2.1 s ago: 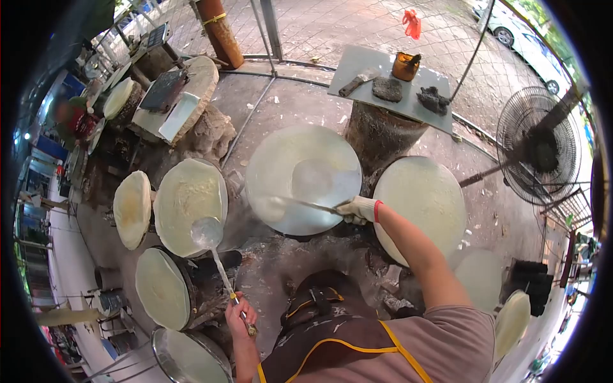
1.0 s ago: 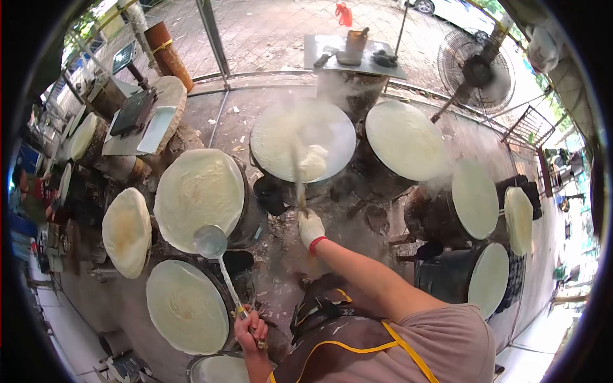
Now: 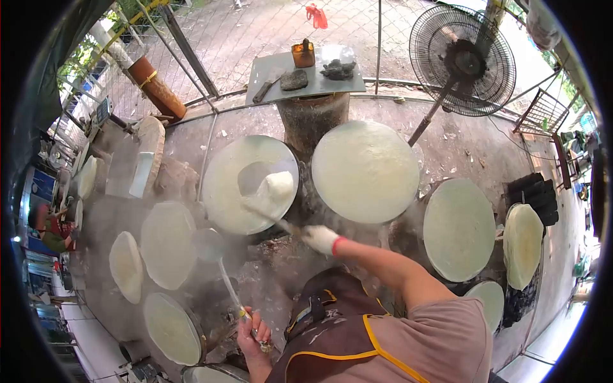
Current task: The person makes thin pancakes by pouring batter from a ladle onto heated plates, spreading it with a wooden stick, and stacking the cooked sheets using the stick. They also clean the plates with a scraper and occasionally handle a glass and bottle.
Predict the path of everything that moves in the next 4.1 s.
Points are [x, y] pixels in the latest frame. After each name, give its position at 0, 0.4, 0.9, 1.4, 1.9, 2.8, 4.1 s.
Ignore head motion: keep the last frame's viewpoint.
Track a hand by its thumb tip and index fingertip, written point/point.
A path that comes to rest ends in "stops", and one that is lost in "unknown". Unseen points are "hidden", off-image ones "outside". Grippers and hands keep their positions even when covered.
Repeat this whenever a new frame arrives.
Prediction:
long-handled metal ladle: [223, 271] [215, 267] [217, 268] [238, 260] [233, 247] [191, 283] [155, 371]
flat wooden spreading stick: [284, 226] [289, 170] [296, 195] [266, 183] [267, 184] [264, 242] [170, 217]
thin round pancake: [172, 328] [172, 328] [172, 328] [172, 328] [172, 328] [172, 328] [158, 246]
left hand: [244, 319]/[248, 310] [238, 313]/[240, 304] [230, 310]/[231, 301] [244, 297]/[248, 291] [246, 273]/[246, 278] [208, 312]/[213, 310] [168, 382]/outside
right hand: [304, 234]/[307, 234] [294, 183]/[298, 178] [288, 206]/[290, 200] [279, 191]/[281, 189] [281, 191]/[280, 189] [263, 250]/[262, 244] [169, 229]/[174, 228]

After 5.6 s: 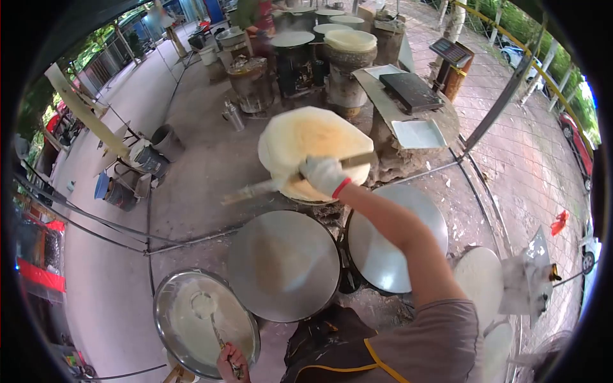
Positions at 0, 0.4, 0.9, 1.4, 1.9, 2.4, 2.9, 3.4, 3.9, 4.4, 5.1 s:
long-handled metal ladle: [215, 327] [213, 332] [191, 353] [216, 342] [89, 335] [177, 380] outside [318, 359] [432, 278] [422, 237] [399, 206]
flat wooden spreading stick: [295, 178] [305, 195] [239, 320] [222, 340] [122, 344] [216, 364] [239, 376] [369, 347] [431, 302] [434, 276] [434, 266]
thin round pancake: [314, 148] [318, 156] stops
left hand: [225, 345]/[226, 353] [222, 351]/[226, 354] [206, 367]/[209, 368] [230, 360]/[231, 363] [119, 362]/[121, 363] outside outside outside [416, 295]/[412, 300] [403, 262]/[404, 253] [374, 231]/[376, 221]
right hand: [311, 172]/[311, 171] [319, 193]/[319, 187] [250, 328]/[247, 315] [226, 342]/[233, 345] [128, 351]/[132, 350] [222, 369]/[222, 362] outside/[248, 373] [381, 361]/[378, 346] [430, 320]/[434, 306] [429, 292]/[435, 287] [429, 269]/[426, 267]

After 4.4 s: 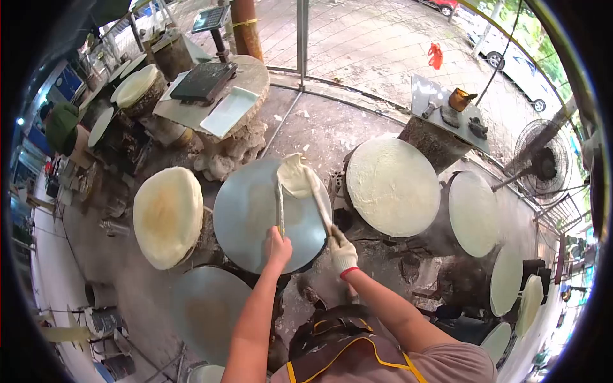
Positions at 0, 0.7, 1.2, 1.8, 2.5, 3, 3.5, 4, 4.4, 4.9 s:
long-handled metal ladle: [280, 201] [234, 199] [228, 220] [216, 255] [214, 278] [268, 289] [279, 286] [263, 289] [200, 345] [206, 382]
flat wooden spreading stick: [326, 218] [313, 214] [280, 215] [289, 198] [281, 192] [282, 181] [299, 224] [331, 230] [279, 288] [287, 280]
left hand: [284, 236]/[277, 229] [234, 238]/[228, 229] [219, 273]/[214, 250] [231, 307]/[219, 294] [253, 307]/[250, 305] [305, 325]/[290, 323] [315, 324]/[302, 320] [292, 329]/[278, 325] [247, 382]/[243, 376] outside
right hand: [335, 236]/[338, 226] [308, 223]/[308, 221] [287, 222]/[286, 217] [291, 209]/[290, 208] [287, 195]/[284, 197] [294, 182]/[293, 187] [309, 212]/[312, 217] [344, 245]/[338, 242] [281, 300]/[281, 295] [285, 292]/[287, 286]

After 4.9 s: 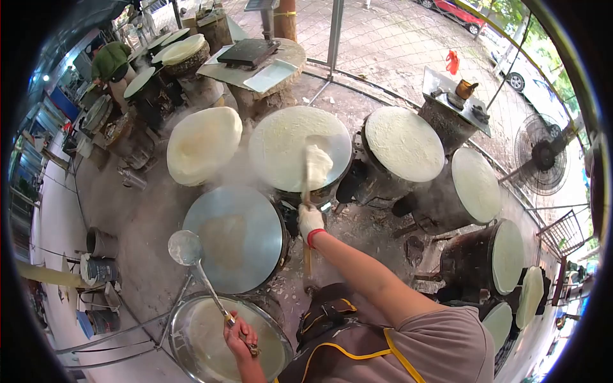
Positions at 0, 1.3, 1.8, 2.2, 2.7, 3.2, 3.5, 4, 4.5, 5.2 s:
long-handled metal ladle: [204, 278] [314, 202] [309, 216] [324, 206] [325, 192] [321, 159] [324, 158] [241, 197] [213, 218] [192, 240]
flat wooden spreading stick: [306, 199] [357, 157] [351, 161] [341, 145] [339, 146] [348, 169] [339, 172] [318, 184] [261, 216] [232, 231]
left hand: [235, 321]/[233, 312] [349, 249]/[342, 242] [324, 256]/[322, 247] [337, 242]/[336, 236] [340, 216]/[339, 222] [331, 180]/[336, 184] [336, 195]/[338, 191] [283, 234]/[278, 231] [230, 251]/[222, 247] [203, 282]/[191, 265]
right hand: [303, 209]/[305, 208] [367, 167]/[366, 165] [354, 168]/[353, 165] [349, 151]/[346, 151] [352, 150]/[348, 152] [361, 175]/[354, 175] [354, 177]/[348, 174] [329, 192]/[322, 186] [275, 231]/[275, 224] [241, 238]/[243, 233]

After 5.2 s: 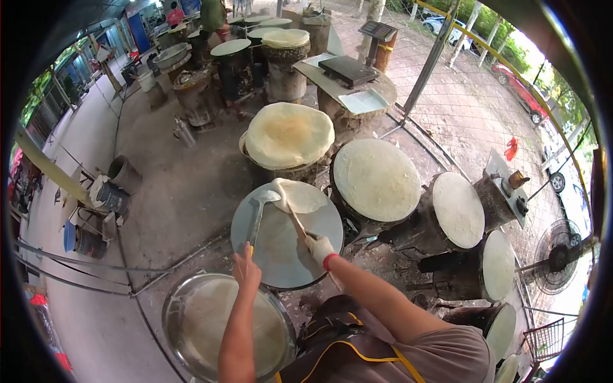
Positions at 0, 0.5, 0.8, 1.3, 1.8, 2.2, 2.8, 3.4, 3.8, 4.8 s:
long-handled metal ladle: [258, 220] [241, 241] [244, 259] [221, 282] [239, 346] [252, 347] [270, 349] [238, 374] [234, 382] [296, 354]
flat wooden spreading stick: [301, 228] [303, 222] [291, 230] [297, 216] [306, 245] [297, 237] [341, 218] [294, 309] [279, 311] [340, 281]
left hand: [250, 264]/[245, 243] [232, 290]/[230, 268] [240, 305]/[234, 285] [259, 314]/[248, 307] [280, 351]/[269, 349] [289, 352]/[280, 350] [300, 354]/[293, 352] outside outside [314, 378]/[313, 370]
right hand: [309, 238]/[309, 234] [313, 233]/[311, 231] [304, 235]/[302, 233] [305, 220]/[302, 220] [323, 233]/[324, 236] [311, 227]/[311, 230] [336, 223]/[331, 224] [304, 312]/[302, 312] [286, 321]/[289, 316] [353, 285]/[351, 282]

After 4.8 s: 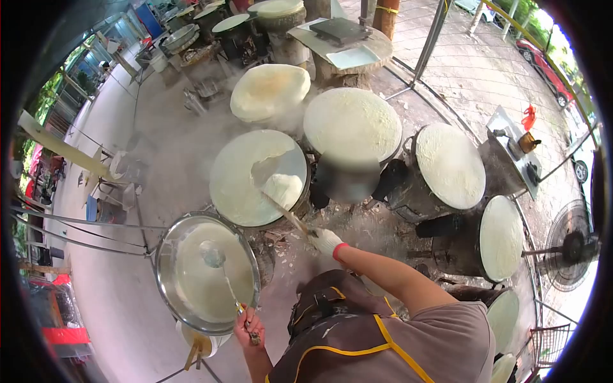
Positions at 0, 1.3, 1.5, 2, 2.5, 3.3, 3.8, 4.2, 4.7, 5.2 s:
long-handled metal ladle: [228, 282] [248, 239] [260, 235] [256, 231] [232, 219] [374, 274] [474, 322] [489, 347] [470, 355] [464, 345]
flat wooden spreading stick: [298, 223] [310, 181] [293, 172] [294, 184] [294, 211] [460, 322] [487, 365] outside outside outside
thin round pancake: [504, 321] [504, 321] [504, 321] [504, 321] [504, 321] [504, 321] [495, 330] [506, 357] outside outside
left hand: [241, 312]/[243, 304] [257, 274]/[261, 269] [268, 268]/[273, 263] [272, 252]/[272, 258] [242, 247]/[245, 247] [353, 293]/[345, 299] [459, 331]/[456, 338] [479, 352]/[477, 356] [464, 353]/[461, 355] [457, 343]/[456, 345]
right hand: [311, 229]/[311, 226] [309, 187]/[308, 184] [302, 180]/[300, 176] [304, 187]/[300, 185] [298, 218]/[296, 214] [449, 326]/[447, 324] [488, 361]/[482, 363] outside outside outside

